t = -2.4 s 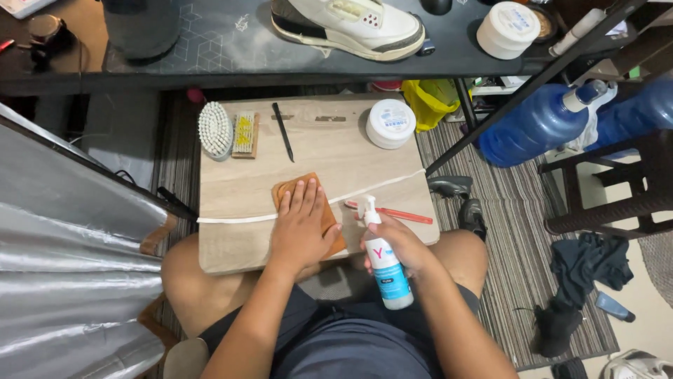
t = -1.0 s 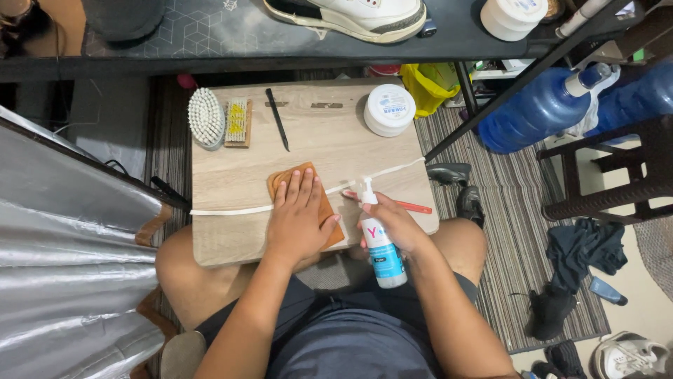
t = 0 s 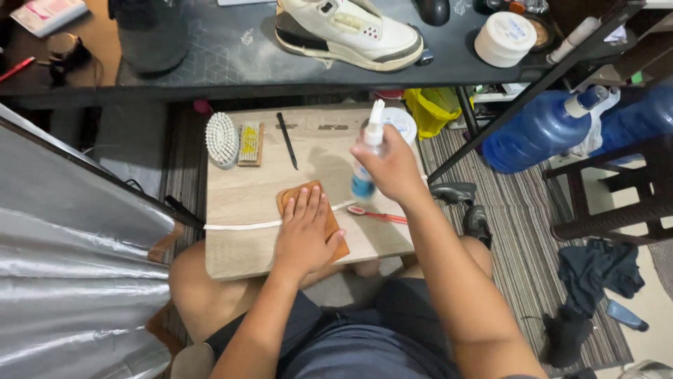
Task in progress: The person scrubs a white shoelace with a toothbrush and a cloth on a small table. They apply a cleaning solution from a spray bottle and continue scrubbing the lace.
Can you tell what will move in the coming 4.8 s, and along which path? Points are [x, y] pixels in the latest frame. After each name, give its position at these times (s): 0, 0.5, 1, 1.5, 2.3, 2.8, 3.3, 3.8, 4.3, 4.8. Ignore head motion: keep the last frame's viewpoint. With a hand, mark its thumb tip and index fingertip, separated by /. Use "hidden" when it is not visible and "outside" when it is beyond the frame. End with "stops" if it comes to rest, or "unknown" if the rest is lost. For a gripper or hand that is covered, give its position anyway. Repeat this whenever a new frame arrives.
spray bottle with blue label: [368, 156] [342, 126] stops
red toothbrush: [385, 217] [385, 217] [383, 217] [368, 227] [351, 234] [369, 223] [385, 214] [378, 220] [367, 224] [356, 229]
right hand: [348, 149]/[363, 134] [328, 116]/[344, 105] [389, 227]/[391, 208] [375, 239]/[368, 212] [359, 243]/[352, 233] [371, 241]/[368, 221] [385, 231]/[381, 211] [377, 232]/[373, 219] [369, 244]/[365, 223] [363, 248]/[354, 230]

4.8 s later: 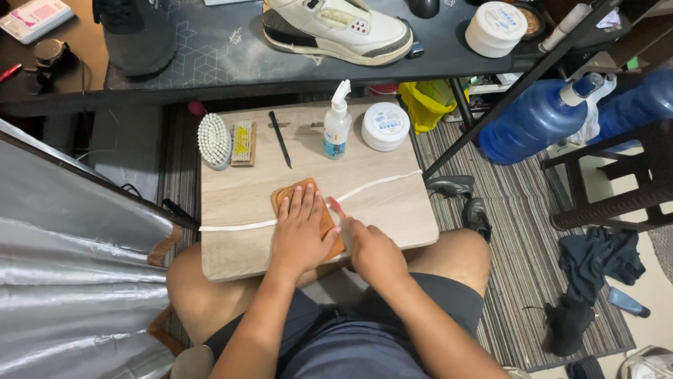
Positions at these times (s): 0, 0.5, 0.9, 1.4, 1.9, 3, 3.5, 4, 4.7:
red toothbrush: [347, 222] [349, 218] [371, 209] [352, 219] [345, 225] [367, 213] [360, 214] [347, 221] [359, 216]
right hand: [359, 242]/[351, 224] [358, 233]/[352, 223] [376, 220]/[373, 210] [360, 231]/[356, 222] [355, 238]/[345, 226] [375, 228]/[370, 216] [370, 231]/[363, 215] [355, 236]/[349, 221] [366, 233]/[360, 215]

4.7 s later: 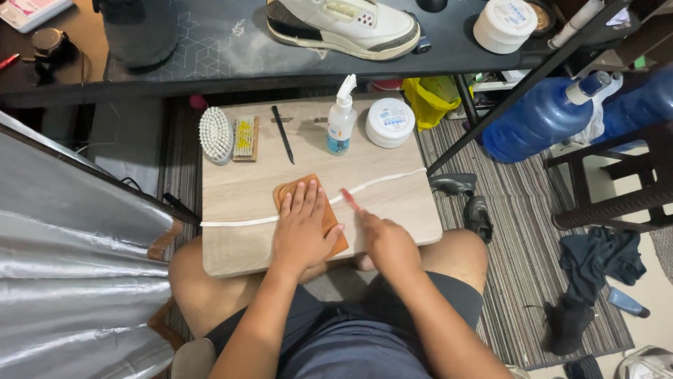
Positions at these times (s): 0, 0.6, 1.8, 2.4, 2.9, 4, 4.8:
red toothbrush: [362, 215] [363, 213] [361, 212] [358, 213] [350, 222] [379, 207] [370, 184]
right hand: [369, 231]/[362, 214] [370, 229]/[366, 215] [365, 222]/[363, 212] [363, 224]/[361, 215] [359, 233]/[357, 226] [384, 216]/[379, 209] [365, 168]/[379, 180]

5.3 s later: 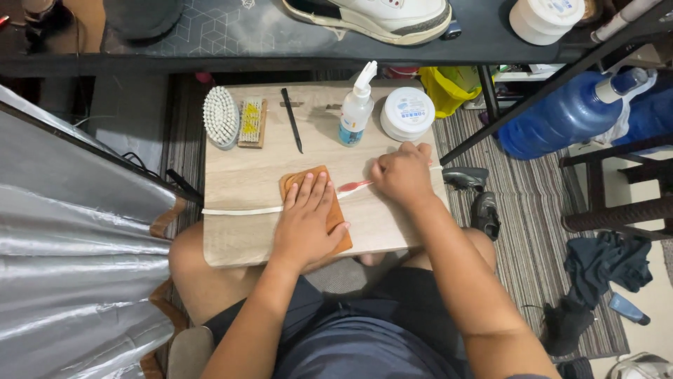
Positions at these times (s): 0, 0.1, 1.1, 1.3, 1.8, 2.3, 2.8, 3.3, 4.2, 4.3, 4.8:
red toothbrush: [376, 181] [387, 178] [372, 183] [397, 177] [376, 182] [375, 186] [385, 180] [401, 179] [375, 191] [385, 186] [374, 192]
right hand: [373, 163]/[382, 172] [381, 160]/[391, 169] [366, 165]/[377, 175] [396, 162]/[405, 170] [374, 166]/[384, 176] [372, 167]/[382, 177] [388, 166]/[396, 175] [407, 161]/[412, 173] [376, 173]/[384, 185] [385, 170]/[391, 183] [375, 175]/[382, 186]

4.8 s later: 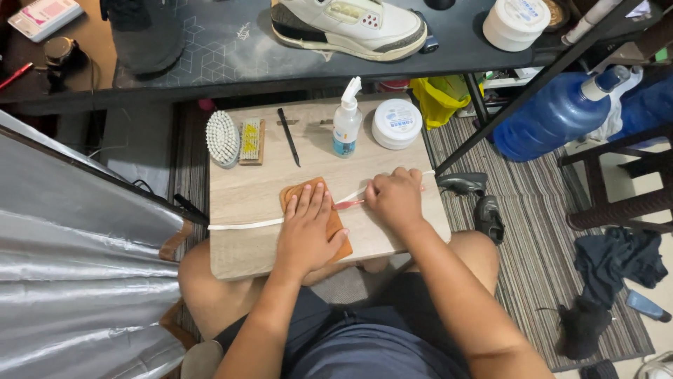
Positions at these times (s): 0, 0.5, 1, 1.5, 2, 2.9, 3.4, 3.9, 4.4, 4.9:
red toothbrush: [369, 199] [390, 192] [398, 188] [387, 189] [375, 196] [401, 189] [406, 184] [401, 187] [430, 217] [430, 217]
right hand: [368, 183]/[377, 193] [390, 177]/[398, 185] [403, 173]/[407, 182] [387, 175]/[394, 183] [375, 182]/[381, 190] [406, 175]/[416, 186] [415, 200]/[413, 186] [404, 200]/[404, 186] [352, 152]/[388, 115] [334, 127]/[366, 78]

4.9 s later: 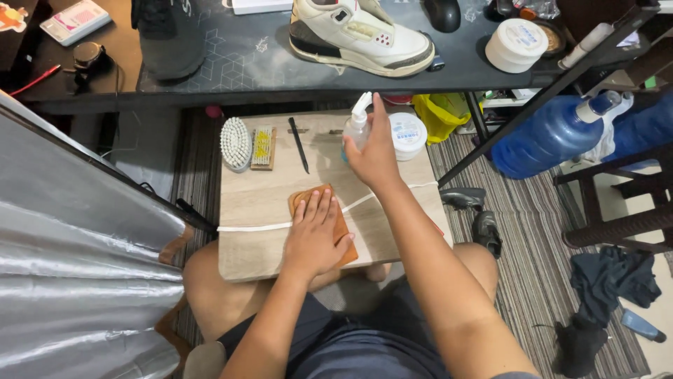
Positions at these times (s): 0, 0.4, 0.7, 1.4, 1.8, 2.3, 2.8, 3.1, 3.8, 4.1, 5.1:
spray bottle with blue label: [355, 133] [369, 141] [398, 225] [390, 259] [390, 258] [380, 206] [353, 126] stops
red toothbrush: [439, 228] [439, 228] [439, 228] [439, 228] [439, 228] hidden hidden hidden [404, 197] [380, 218] [388, 213]
right hand: [345, 138]/[377, 93] [357, 136]/[388, 92] [386, 202]/[380, 179] [370, 225]/[362, 221] [368, 225]/[362, 222] [369, 189]/[374, 160] [340, 110]/[369, 87] [351, 124]/[388, 93] [403, 207]/[404, 196] [383, 224]/[378, 218] [391, 218]/[394, 222]

